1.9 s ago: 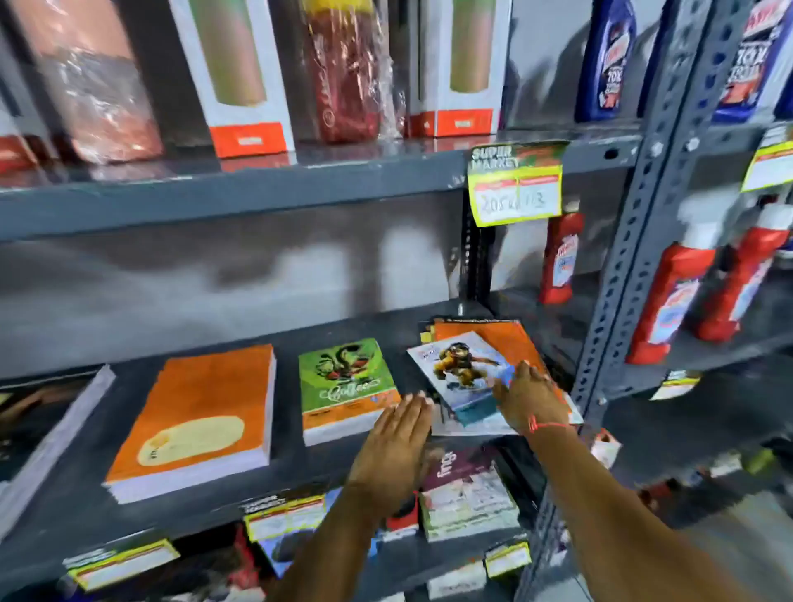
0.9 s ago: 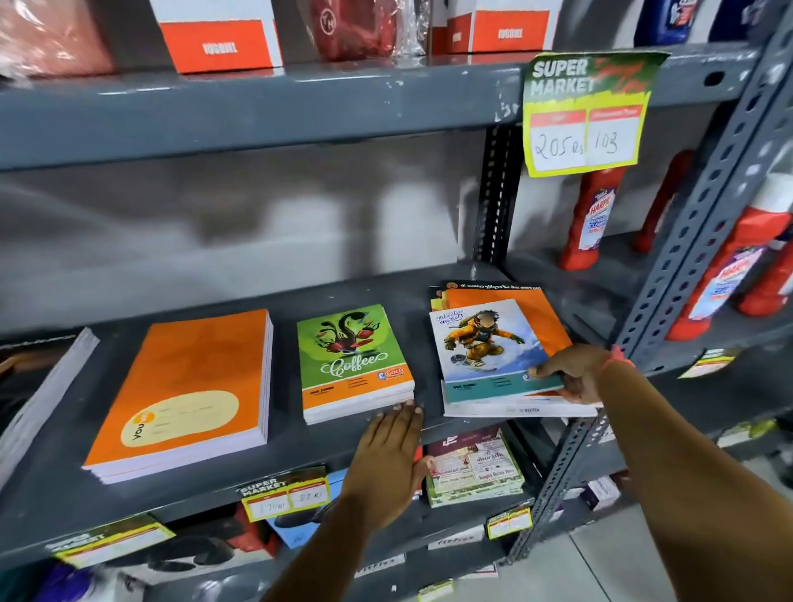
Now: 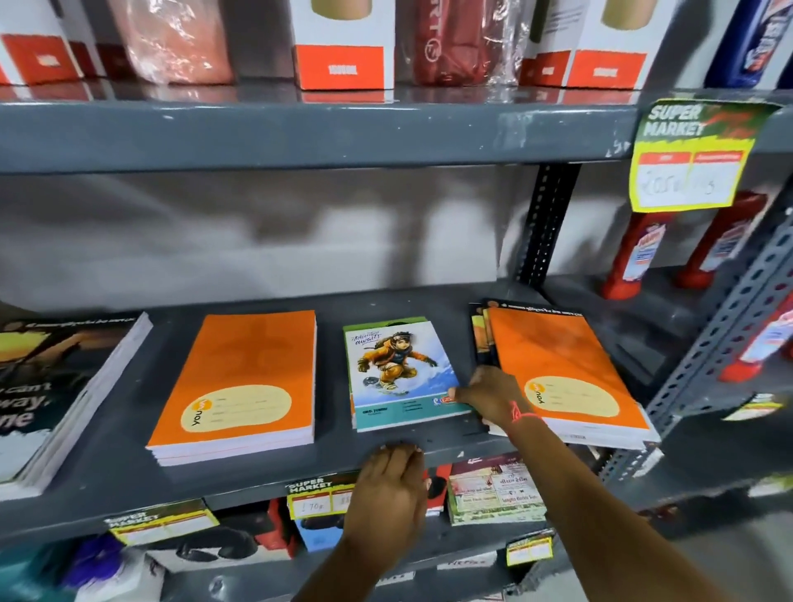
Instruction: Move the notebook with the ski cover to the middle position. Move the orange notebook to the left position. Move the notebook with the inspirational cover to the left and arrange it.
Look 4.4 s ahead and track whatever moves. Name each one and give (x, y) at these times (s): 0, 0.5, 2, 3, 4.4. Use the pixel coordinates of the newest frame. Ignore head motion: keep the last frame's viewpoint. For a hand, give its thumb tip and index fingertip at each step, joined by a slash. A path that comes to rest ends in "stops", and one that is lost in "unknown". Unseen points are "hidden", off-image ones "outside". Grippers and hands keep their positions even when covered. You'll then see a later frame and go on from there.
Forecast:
orange notebook: (560, 369) (559, 364) (276, 341) (241, 386) (241, 386)
dark inspirational quote notebook: hidden hidden (552, 377) (545, 371) (341, 312)
left hand: (432, 495)/(426, 484) (530, 403)/(520, 406) (200, 395)/(184, 391) (505, 404)/(510, 417) (249, 359)/(241, 360)
right hand: (450, 388)/(471, 397) (641, 426)/(637, 432) (342, 385)/(343, 383) (586, 407)/(584, 408) (404, 365)/(418, 366)

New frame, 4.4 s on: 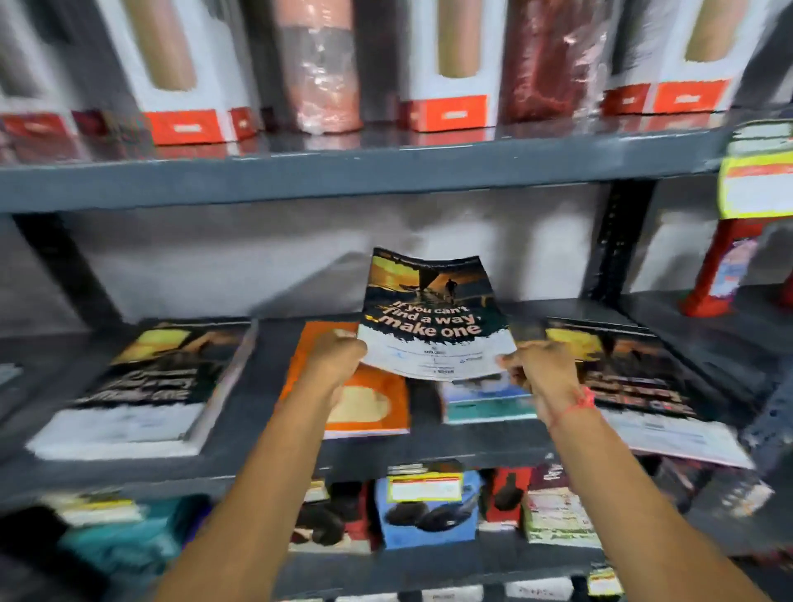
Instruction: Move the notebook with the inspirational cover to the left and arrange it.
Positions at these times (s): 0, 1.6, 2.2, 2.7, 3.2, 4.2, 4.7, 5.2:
dark inspirational quote notebook: (432, 317) (175, 378) (175, 378) (175, 378) (175, 378) hidden hidden hidden
dark inspirational quote notebook: (637, 387) (637, 387) (622, 385) (624, 390) (602, 365) (175, 378) (179, 385) (179, 386)
left hand: (365, 350)/(364, 349) (263, 358)/(270, 364) (618, 442)/(602, 437) (591, 424)/(575, 406) (559, 389)/(575, 380) (39, 427)/(66, 409) (11, 397)/(66, 395) (28, 383)/(79, 380)
right hand: (496, 363)/(513, 363) (318, 373)/(318, 372) (711, 447)/(716, 449) (729, 459)/(726, 458) (699, 423)/(706, 413) (180, 430)/(171, 420) (194, 375)/(213, 380) (214, 371)/(194, 374)

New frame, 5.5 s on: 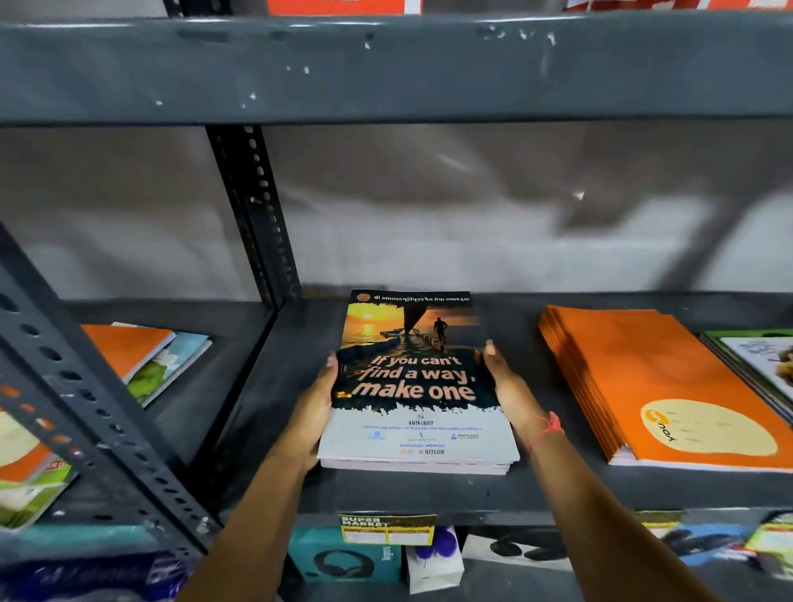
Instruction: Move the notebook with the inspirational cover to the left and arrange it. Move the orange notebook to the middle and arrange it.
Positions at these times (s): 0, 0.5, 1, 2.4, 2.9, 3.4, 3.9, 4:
dark inspirational quote notebook: (413, 375) (414, 375) (415, 372) (415, 368) (391, 370) stops
left hand: (344, 354)/(372, 371) (339, 484)/(332, 410) (336, 475)/(331, 417) (339, 451)/(323, 409) (680, 460)/(619, 404) (705, 452)/(642, 415) (638, 461)/(629, 428) (637, 459)/(630, 426)
right hand: (480, 340)/(465, 347) (478, 473)/(506, 410) (494, 463)/(503, 415) (501, 463)/(506, 420) outside outside outside/(786, 414) (787, 462)/(779, 413)

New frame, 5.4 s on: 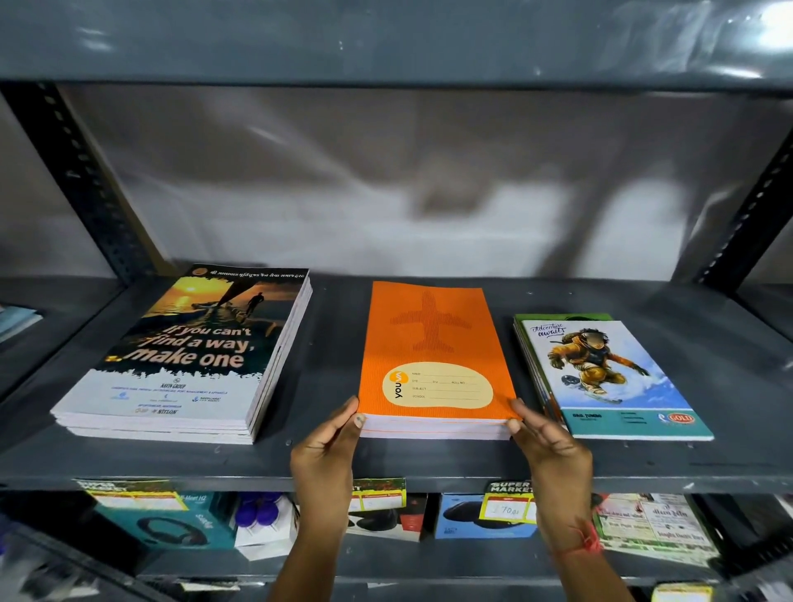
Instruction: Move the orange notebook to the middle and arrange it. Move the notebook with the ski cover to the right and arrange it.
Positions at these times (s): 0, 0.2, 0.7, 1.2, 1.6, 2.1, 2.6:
ski cover notebook: (607, 376) (607, 376) (607, 376) (597, 373) (590, 368) stops
left hand: (361, 418)/(353, 391) (360, 417)/(354, 391) (591, 444)/(539, 394) (567, 431)/(553, 399) (568, 426)/(552, 395) (565, 419)/(552, 395) (562, 420)/(552, 398)
right hand: (506, 425)/(514, 395) (504, 424)/(511, 395) (705, 449)/(715, 411) (692, 420)/(690, 403) (687, 427)/(686, 402) (685, 420)/(681, 396) (684, 424)/(680, 402)

